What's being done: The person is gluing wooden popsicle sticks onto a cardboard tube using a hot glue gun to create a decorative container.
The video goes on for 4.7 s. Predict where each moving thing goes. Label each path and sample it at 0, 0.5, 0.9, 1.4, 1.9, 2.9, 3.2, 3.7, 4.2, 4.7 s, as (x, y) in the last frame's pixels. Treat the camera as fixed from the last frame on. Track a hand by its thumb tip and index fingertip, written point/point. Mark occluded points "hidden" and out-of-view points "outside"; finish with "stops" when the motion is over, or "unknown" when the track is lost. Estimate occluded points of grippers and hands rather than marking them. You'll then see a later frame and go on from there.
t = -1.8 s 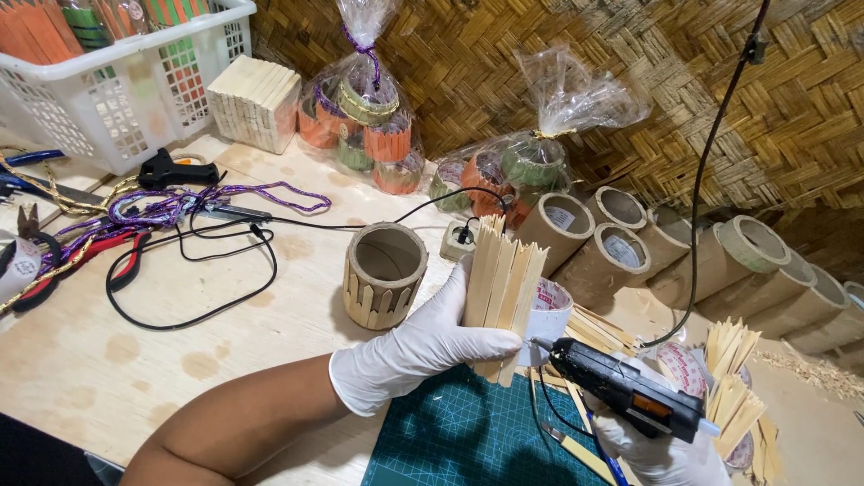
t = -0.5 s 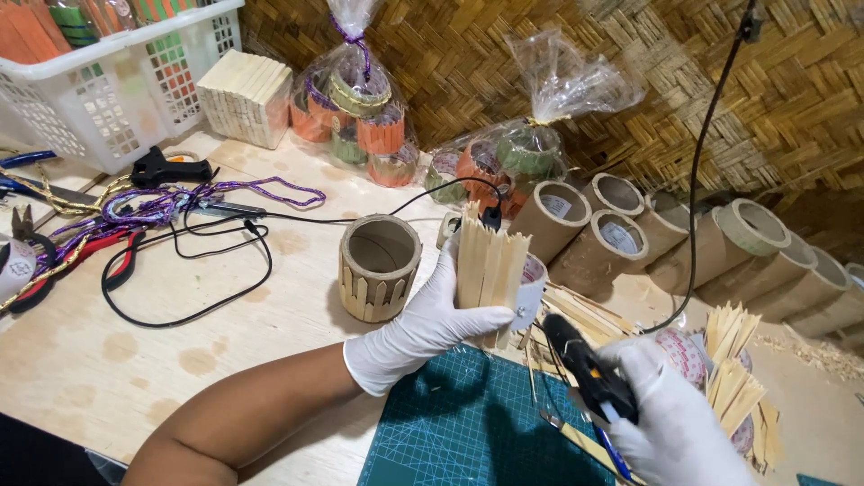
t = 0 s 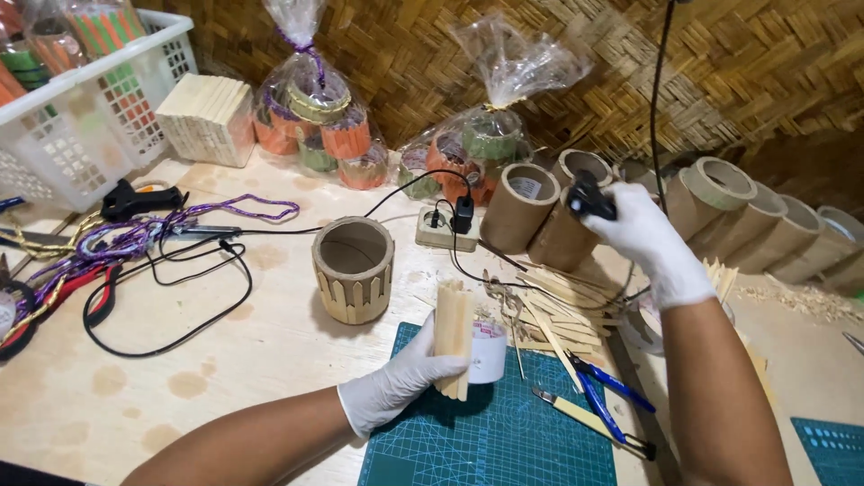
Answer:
right hand: (585, 224)/(593, 215) (736, 284)/(731, 272) (728, 336)/(729, 329) (726, 333)/(719, 311) (734, 333)/(738, 328) (509, 299)/(509, 285) (502, 302)/(501, 291) (497, 305)/(496, 291) (505, 302)/(514, 269) (486, 384)/(500, 342)

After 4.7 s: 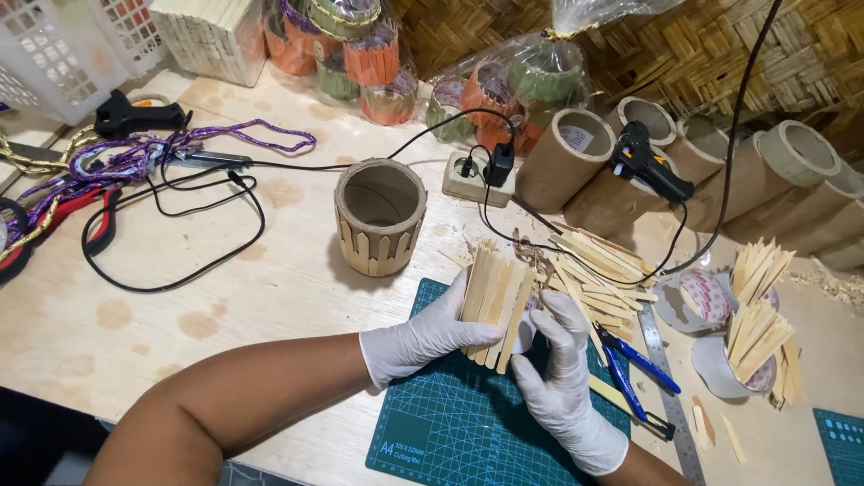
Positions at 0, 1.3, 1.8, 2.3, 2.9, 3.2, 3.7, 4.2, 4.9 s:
wooden popsicle stick: (514, 321) (511, 321) (512, 319) (512, 319) (512, 320) (513, 319) (509, 318) (504, 315) (496, 323)
left hand: (502, 330)/(496, 265) (500, 330)/(493, 262) (501, 332)/(492, 263) (501, 330)/(492, 264) (500, 332)/(491, 262) (500, 332)/(491, 263) (498, 328)/(483, 255) (499, 330)/(482, 250) (500, 327)/(478, 246)
right hand: (516, 355)/(538, 313) (504, 353)/(525, 310) (504, 351)/(526, 309) (504, 352)/(527, 308) (503, 352)/(525, 308) (503, 351)/(525, 307) (514, 363)/(538, 304) (509, 346)/(522, 312) (508, 342)/(523, 323)

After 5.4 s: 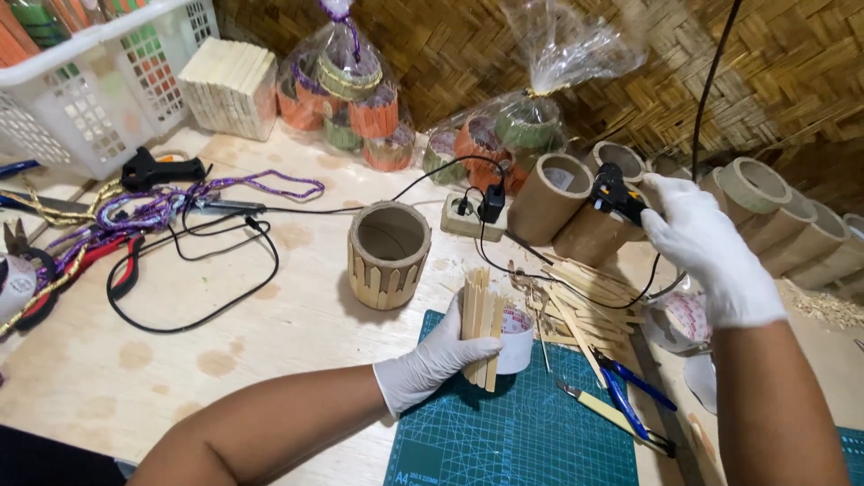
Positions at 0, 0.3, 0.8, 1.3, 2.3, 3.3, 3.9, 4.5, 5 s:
white tube partly covered with popsicle sticks: (494, 333) (494, 333) (495, 331) (494, 326) (485, 315) (494, 325) stops
black hot glue gun with orange label: (620, 197) (612, 192) (675, 239) (579, 399) (624, 274) (599, 180) stops
wooden popsicle stick: (494, 344) (497, 344) (496, 341) (498, 336) (489, 317) (510, 335) stops
left hand: (499, 343)/(483, 283) (499, 343)/(487, 286) (498, 337)/(485, 286) (500, 330)/(483, 284) (476, 308)/(471, 280) (501, 334)/(485, 281) (509, 346)/(488, 280) (501, 337)/(487, 279) (504, 339)/(487, 281)
right hand: (648, 214)/(644, 176) (622, 228)/(611, 195) (662, 287)/(657, 238) (549, 422)/(559, 388) (604, 301)/(610, 291) (512, 311)/(517, 311) (512, 310)/(513, 313) (516, 315)/(513, 311) (517, 312)/(517, 317)

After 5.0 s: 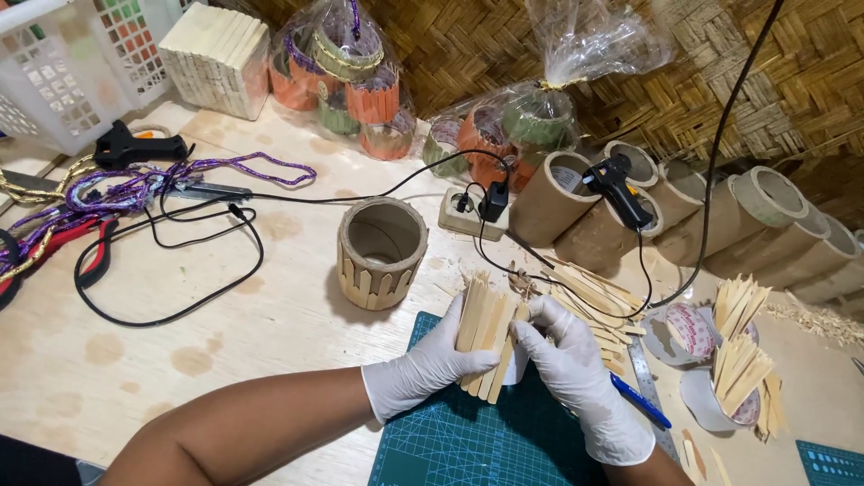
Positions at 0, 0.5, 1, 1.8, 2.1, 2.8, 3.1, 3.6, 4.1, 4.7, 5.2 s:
white tube partly covered with popsicle sticks: (491, 340) (492, 339) (484, 322) (481, 316) (481, 318) stops
black hot glue gun with orange label: (616, 189) (616, 189) (616, 189) (616, 189) (616, 189) (616, 179) (668, 254) (561, 399) (551, 395) stops
wooden popsicle stick: (506, 352) (509, 352) (497, 328) (497, 322) (497, 324) (497, 332) (491, 326) (483, 330) stops
left hand: (500, 358)/(485, 288) (502, 357)/(487, 289) (489, 337)/(473, 277) (488, 330)/(464, 271) (488, 331)/(464, 271) (488, 338)/(478, 281) (481, 329)/(473, 285) (484, 330)/(481, 288) (487, 335)/(475, 284) (487, 337)/(476, 297) (487, 336)/(480, 287)
right hand: (515, 324)/(515, 329) (517, 322)/(518, 327) (500, 370)/(524, 282) (491, 379)/(507, 293) (490, 378)/(506, 293) (621, 197)/(624, 195) (639, 299)/(646, 281) (542, 425)/(541, 389) (535, 420)/(534, 404) (534, 415)/(527, 389) (534, 414)/(532, 383)

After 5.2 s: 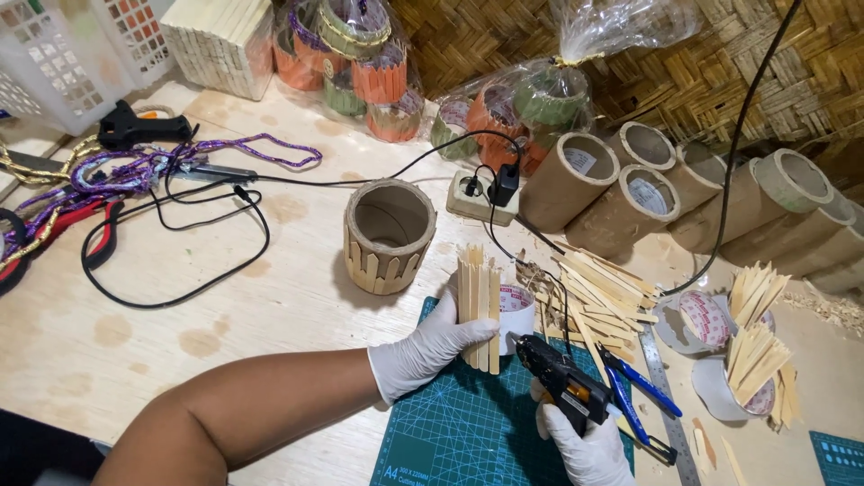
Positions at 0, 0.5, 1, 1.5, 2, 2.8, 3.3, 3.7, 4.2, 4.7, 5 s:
black hot glue gun with orange label: (560, 379) (559, 381) (560, 382) (562, 383) (562, 383) (563, 384) (557, 392) (661, 215) (645, 178) stops
right hand: (543, 402)/(541, 371) (541, 402)/(532, 381) (541, 403)/(533, 382) (541, 405)/(536, 381) (542, 407)/(538, 383) (540, 409)/(548, 382) (545, 414)/(552, 406) (643, 255)/(650, 258) (784, 257)/(781, 234) (768, 351)/(763, 324) (767, 343)/(765, 323)

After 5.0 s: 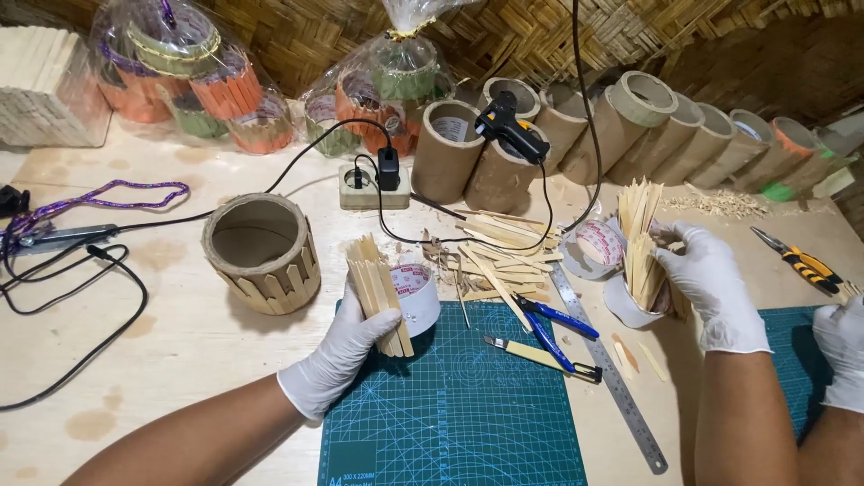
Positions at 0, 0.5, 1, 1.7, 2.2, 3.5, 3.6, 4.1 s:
wooden popsicle stick: hidden hidden hidden (673, 238) hidden (409, 322) stops
left hand: (399, 310)/(382, 259) (398, 312)/(384, 260) (396, 316)/(387, 263) (395, 316)/(385, 264) (385, 322)/(387, 262) (412, 308)/(394, 259) stops
right hand: (657, 251)/(651, 233) (654, 244)/(658, 245) (651, 240)/(663, 253) (656, 234)/(669, 242) (692, 175)/(702, 183) (400, 271)/(395, 256) (399, 272)/(393, 257) (399, 269)/(395, 247)

